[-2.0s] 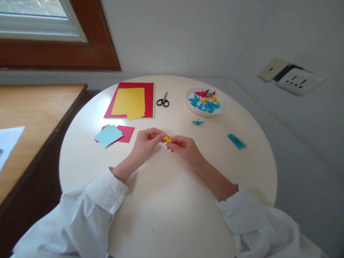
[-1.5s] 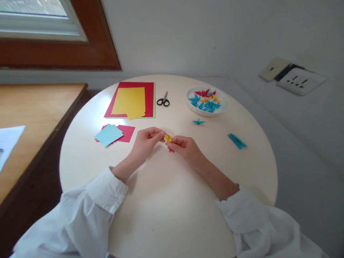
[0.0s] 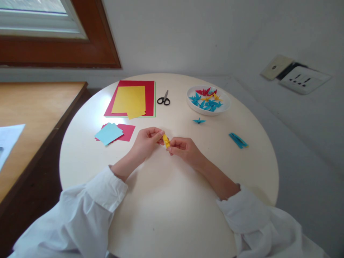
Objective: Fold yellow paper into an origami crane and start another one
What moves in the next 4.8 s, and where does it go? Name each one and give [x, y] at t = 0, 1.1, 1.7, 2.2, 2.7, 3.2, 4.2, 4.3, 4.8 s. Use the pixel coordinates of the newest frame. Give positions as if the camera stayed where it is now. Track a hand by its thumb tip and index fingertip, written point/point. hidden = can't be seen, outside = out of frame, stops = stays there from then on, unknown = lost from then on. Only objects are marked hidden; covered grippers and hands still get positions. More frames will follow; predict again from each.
small yellow origami crane: [166, 141] [169, 133] [215, 117] [208, 125] [202, 126] stops
left hand: [168, 132]/[164, 137] [165, 128]/[163, 134] [162, 128]/[160, 133] [161, 129]/[159, 132] [161, 129]/[159, 132] [147, 123]/[136, 132] [138, 117]/[136, 110] [137, 117]/[137, 111] [132, 118]/[138, 107]
right hand: [167, 149]/[172, 153] [175, 134]/[176, 137] [220, 115]/[215, 122] [215, 124]/[213, 128] [225, 117]/[218, 123] [182, 134]/[193, 145] stops

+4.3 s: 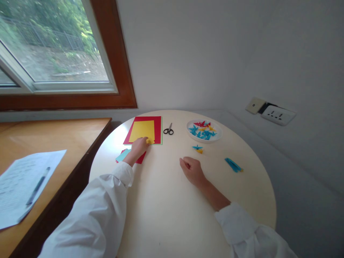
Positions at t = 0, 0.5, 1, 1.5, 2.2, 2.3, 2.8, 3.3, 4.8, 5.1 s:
yellow paper strip: [147, 132] [149, 132] [146, 127] [170, 163] [193, 185] [195, 186] [199, 181] [197, 178] [194, 176] [194, 176]
left hand: [148, 144]/[148, 139] [144, 144]/[149, 136] [140, 126]/[142, 125] [158, 172]/[164, 172] [168, 191]/[171, 192] [172, 190]/[173, 191] [173, 188]/[176, 188] [166, 187]/[175, 187] [181, 217]/[186, 202] [180, 217]/[185, 203]
right hand: [181, 160]/[190, 168] [181, 159]/[190, 168] [181, 158]/[189, 167] [175, 166]/[171, 154] [200, 192]/[191, 186] [201, 195]/[193, 188] [184, 190]/[183, 195] [188, 185]/[189, 191] [188, 182]/[188, 185] [188, 182]/[188, 186]

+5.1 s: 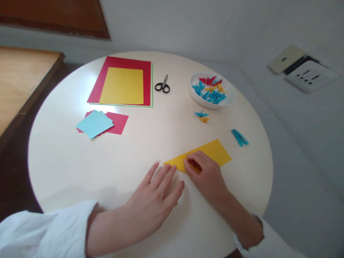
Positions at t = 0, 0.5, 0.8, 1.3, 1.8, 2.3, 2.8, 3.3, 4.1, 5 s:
left hand: [175, 199]/[182, 183] [176, 197]/[181, 181] [175, 200]/[181, 182] [175, 201]/[182, 183] [175, 201]/[181, 182] [175, 199]/[180, 182] [174, 198]/[179, 183] [175, 199]/[179, 183] [182, 192]/[179, 169] [180, 190]/[181, 171]
right hand: [187, 159]/[186, 163] [187, 159]/[186, 163] [186, 159]/[186, 163] [187, 159]/[186, 163] [187, 160]/[186, 164] [188, 160]/[186, 162] [188, 161]/[186, 163] [189, 160]/[186, 163] [187, 160]/[186, 163] [188, 159]/[186, 155]

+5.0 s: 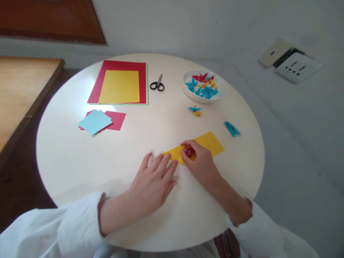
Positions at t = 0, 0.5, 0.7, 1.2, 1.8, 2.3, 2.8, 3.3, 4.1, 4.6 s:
left hand: [176, 178]/[177, 161] [175, 178]/[176, 162] [175, 177]/[176, 161] [175, 177]/[176, 161] [181, 180]/[184, 163] [185, 183]/[188, 164] [182, 183]/[173, 161] [181, 183]/[171, 159] [175, 179]/[173, 161] [164, 176]/[167, 158]
right hand: [183, 151]/[180, 147] [183, 150]/[181, 149] [183, 150]/[180, 149] [183, 150]/[180, 149] [187, 146]/[184, 144] [184, 150]/[180, 148] [182, 150]/[178, 149] [182, 156]/[178, 150] [186, 164]/[179, 154] [186, 164]/[179, 153]

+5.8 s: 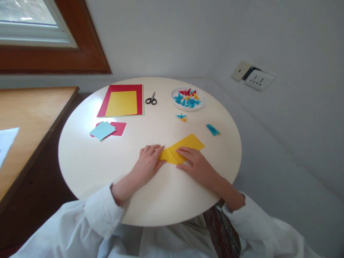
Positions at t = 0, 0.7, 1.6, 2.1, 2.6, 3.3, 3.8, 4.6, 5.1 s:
yellow paper strip: [181, 149] [178, 147] [166, 133] [167, 172] [155, 141] [152, 138] stops
left hand: [164, 160]/[164, 147] [165, 154]/[167, 146] [150, 147]/[152, 149] [152, 164]/[153, 163] [151, 156]/[154, 158] [152, 155]/[150, 158] [151, 155]/[147, 159] [150, 155]/[148, 158] [150, 155]/[147, 156]
right hand: [178, 164]/[174, 152] [178, 161]/[175, 150] [165, 147]/[164, 141] [168, 160]/[165, 160] [162, 149]/[160, 153] [162, 149]/[162, 151] [163, 150]/[160, 141] [163, 150]/[160, 139] [163, 150]/[160, 138]

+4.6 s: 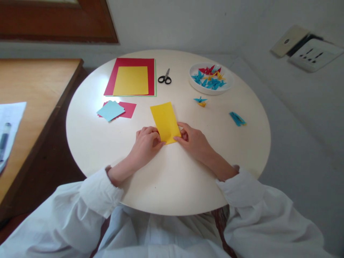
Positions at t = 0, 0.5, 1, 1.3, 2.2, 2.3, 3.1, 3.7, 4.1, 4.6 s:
left hand: [162, 142]/[160, 145] [162, 142]/[159, 143] [164, 142]/[171, 140] [162, 142]/[172, 142] [160, 144]/[174, 141] [160, 144]/[174, 141] [160, 144]/[174, 140] [154, 149]/[169, 144] [157, 151]/[169, 143] [159, 152]/[169, 144]
right hand: [177, 138]/[174, 125] [177, 138]/[174, 124] [176, 137]/[174, 127] [176, 137]/[174, 131] [180, 133]/[179, 121] [187, 131]/[183, 122] [183, 146]/[175, 139] [184, 147]/[175, 140] [183, 146]/[175, 140] [176, 149]/[171, 143]

